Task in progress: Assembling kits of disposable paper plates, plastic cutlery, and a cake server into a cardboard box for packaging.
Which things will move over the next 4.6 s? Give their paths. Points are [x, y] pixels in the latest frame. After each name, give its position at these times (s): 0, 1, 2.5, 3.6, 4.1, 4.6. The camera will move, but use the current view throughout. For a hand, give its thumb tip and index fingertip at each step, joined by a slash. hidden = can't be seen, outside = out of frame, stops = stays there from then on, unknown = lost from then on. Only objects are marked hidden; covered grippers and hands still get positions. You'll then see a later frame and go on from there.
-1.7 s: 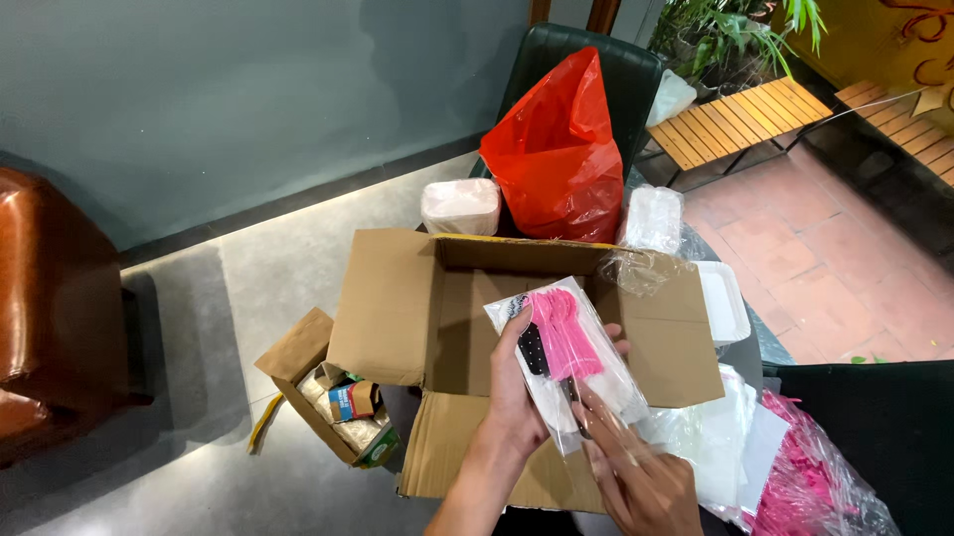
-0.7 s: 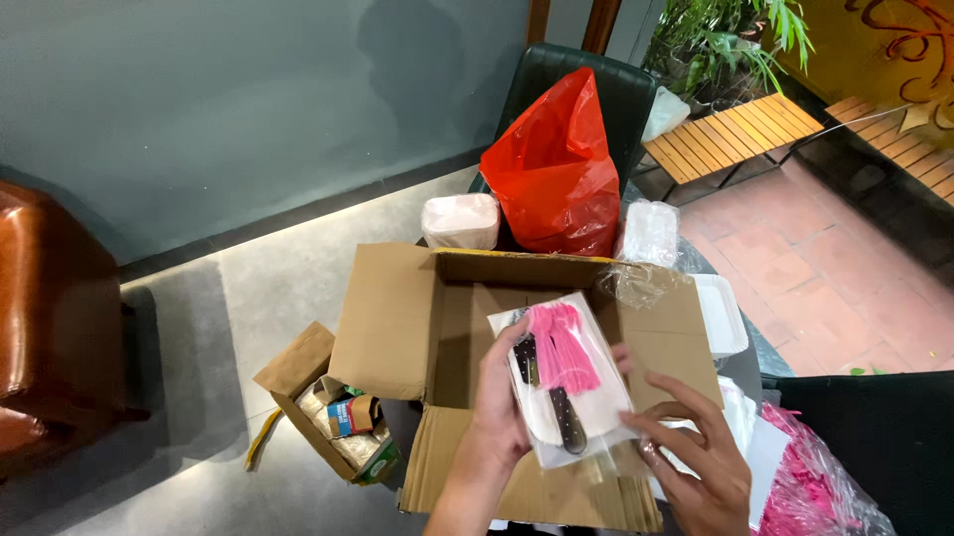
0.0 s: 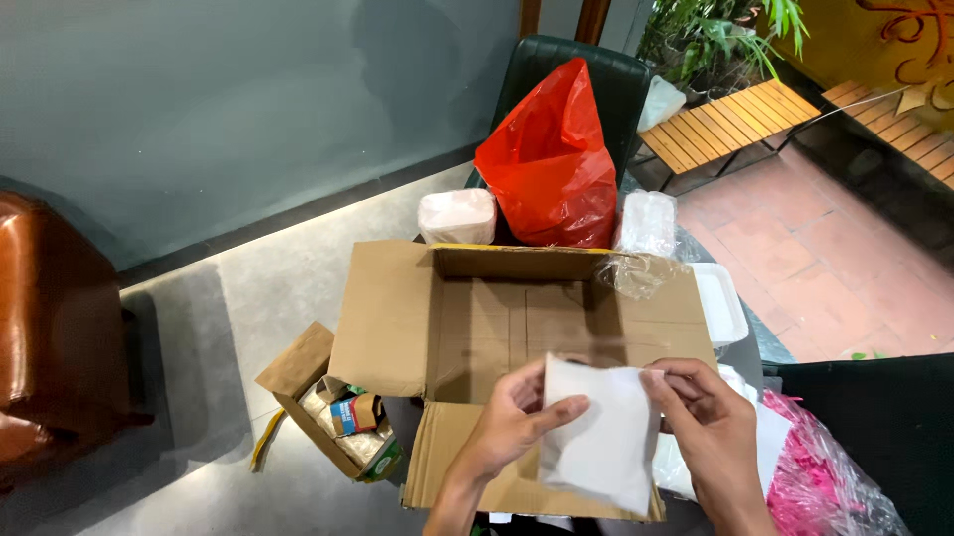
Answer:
clear bag kit of plates and cutlery: [599, 433] [571, 466] [561, 474] stops
left hand: [574, 405]/[581, 360] [543, 398]/[547, 385] [542, 395]/[552, 373] [542, 401]/[556, 385] [542, 399]/[552, 379] [549, 402]/[564, 382]
right hand: [647, 380]/[647, 377] [615, 399]/[620, 379] [545, 389]/[543, 381] [539, 394]/[537, 386] [541, 393]/[540, 386] [554, 395]/[549, 385]

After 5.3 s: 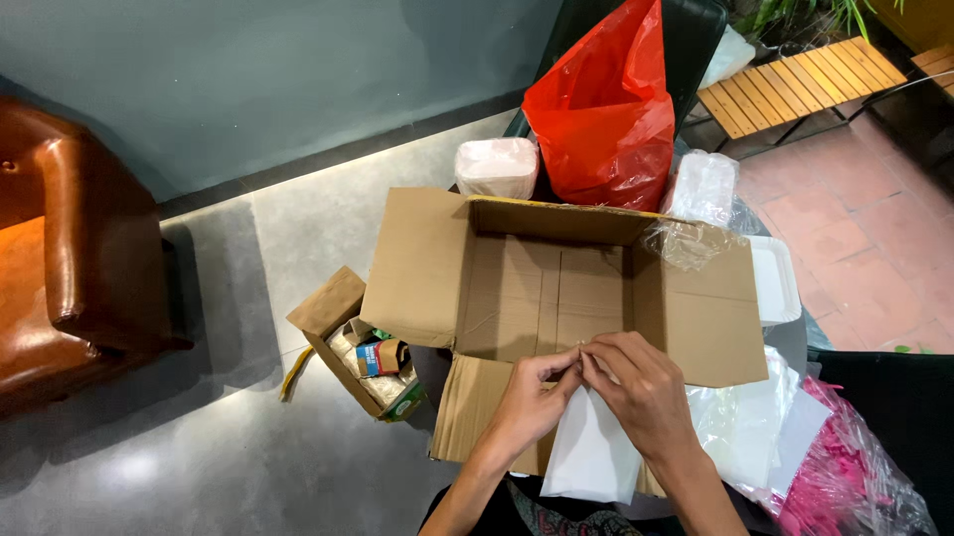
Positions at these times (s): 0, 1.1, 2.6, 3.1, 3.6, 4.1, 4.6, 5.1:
clear bag kit of plates and cutlery: [593, 439] [589, 434] [577, 414] [584, 413] [583, 424] [593, 443] stops
thin clear adhesive backing strip: hidden [597, 367] [773, 362] [765, 356] [766, 382] [770, 379] [696, 382] [638, 378]
left hand: [585, 364]/[601, 348] [584, 361]/[596, 352] [550, 348]/[540, 324] [573, 381]/[550, 323] [565, 377]/[539, 320] [601, 365]/[603, 336] [644, 386]/[648, 382] [629, 371]/[633, 367]
right hand: [585, 353]/[587, 352] [606, 354]/[607, 351] [799, 366]/[794, 367] [793, 360]/[781, 364] [772, 360]/[771, 361] [738, 360]/[737, 364] [701, 358]/[699, 361] [647, 370]/[644, 372]

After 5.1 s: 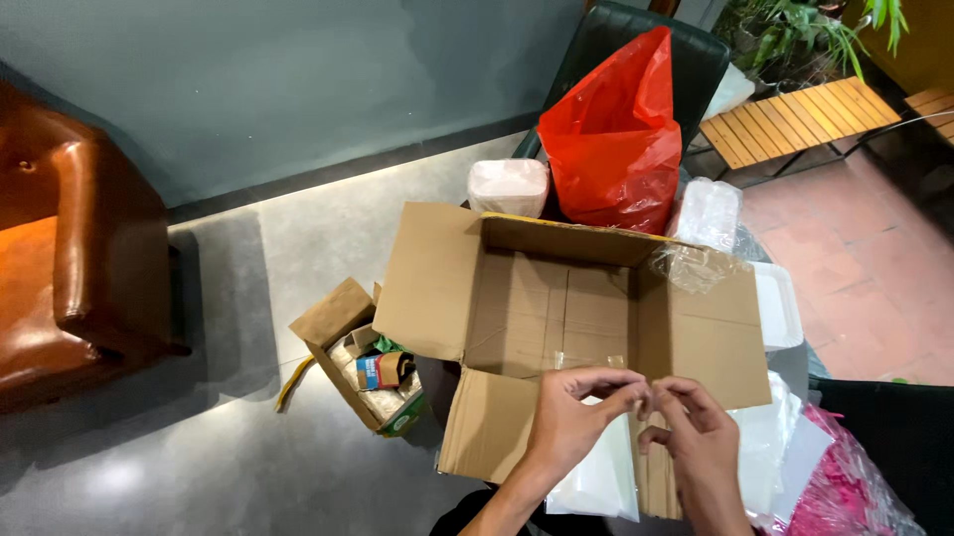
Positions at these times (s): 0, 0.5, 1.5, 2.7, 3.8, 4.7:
thin clear adhesive backing strip: [648, 395] [637, 375] [661, 392] [658, 395] [652, 381] [654, 395]
left hand: [641, 387]/[645, 383] [623, 367]/[623, 355] [670, 390]/[675, 385] [667, 398]/[683, 392] [649, 385]/[662, 373] [653, 398]/[655, 387]
right hand: [656, 388]/[653, 389] [659, 383]/[655, 382] [669, 387]/[663, 377] [660, 400]/[643, 386] [650, 384]/[640, 374] [649, 395]/[633, 388]

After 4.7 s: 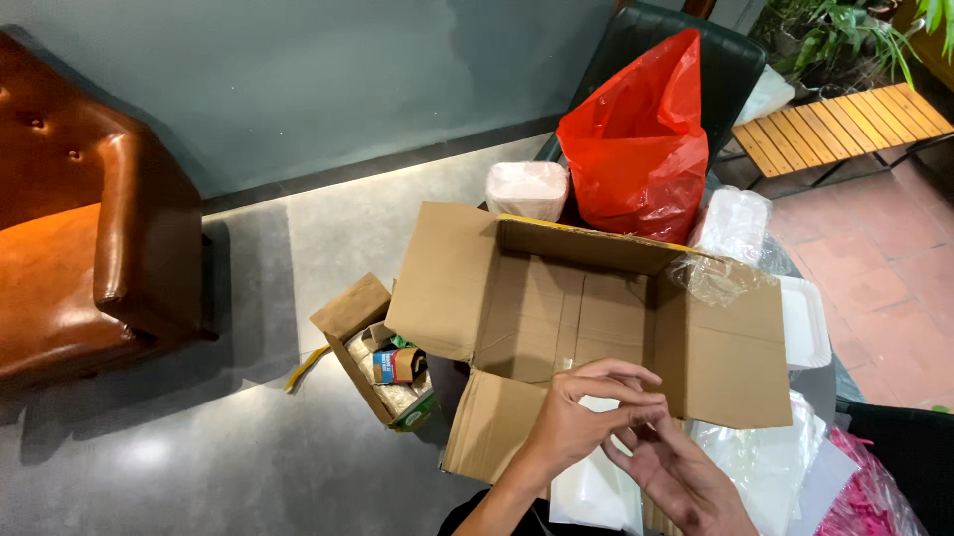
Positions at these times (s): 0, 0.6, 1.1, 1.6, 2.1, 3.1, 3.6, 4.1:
clear bag kit of plates and cutlery: [598, 479] [598, 479] [598, 479] [598, 479] [598, 479] [598, 479] [599, 458] [599, 456]
thin clear adhesive backing strip: [660, 408] [656, 422] [658, 436] [673, 435] [661, 401] hidden hidden hidden
left hand: [657, 411]/[659, 400] [643, 393]/[659, 398] [649, 406]/[655, 401] [666, 435]/[675, 426] [657, 413]/[664, 404] [564, 384]/[547, 360] [587, 405]/[578, 399] [583, 397]/[580, 391]
right hand: [657, 407]/[641, 399] [667, 389]/[648, 392] [667, 406]/[652, 410] [678, 440]/[651, 428] [664, 411]/[651, 390] outside outside/[700, 527] [743, 518]/[749, 509]

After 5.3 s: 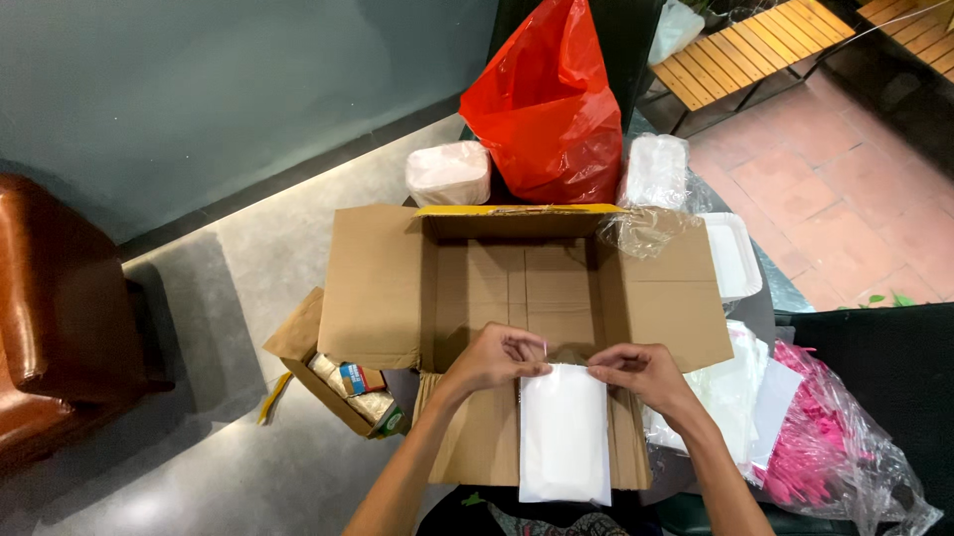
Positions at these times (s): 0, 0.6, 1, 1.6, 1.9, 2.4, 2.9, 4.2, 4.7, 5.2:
left hand: [546, 371]/[549, 344] [535, 370]/[539, 357] [531, 369]/[539, 361] [520, 368]/[533, 362] [527, 367]/[535, 356] [540, 366]/[542, 350] [524, 363]/[530, 360] [507, 395]/[522, 380] [504, 402]/[520, 382] [502, 402]/[519, 388]
right hand: [587, 373]/[587, 357] [581, 372]/[581, 359] [585, 370]/[581, 359] [584, 370]/[578, 360] [577, 366]/[577, 352] [568, 369]/[569, 356] [576, 366]/[571, 362] [607, 389]/[593, 379] [615, 394]/[593, 381] [615, 392]/[592, 384]

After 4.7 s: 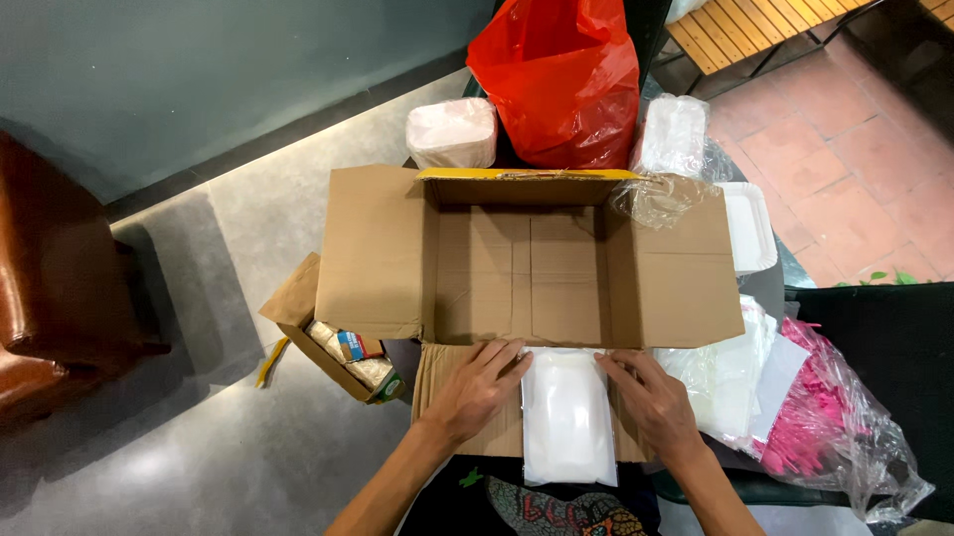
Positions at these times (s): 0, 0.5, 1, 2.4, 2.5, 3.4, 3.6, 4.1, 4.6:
left hand: [510, 375]/[527, 355] [507, 374]/[526, 360] [507, 372]/[524, 363] [549, 352]/[531, 349] [548, 353]/[534, 349] [544, 354]/[544, 343] [541, 358]/[542, 348] [586, 358]/[588, 343] [595, 368]/[592, 375]
right hand: [624, 368]/[602, 355] [624, 366]/[601, 358] [622, 373]/[596, 366] [632, 397]/[606, 371] [636, 398]/[611, 371] [627, 371]/[616, 350] [626, 373]/[615, 363] [618, 369]/[608, 360] [616, 364]/[607, 354]

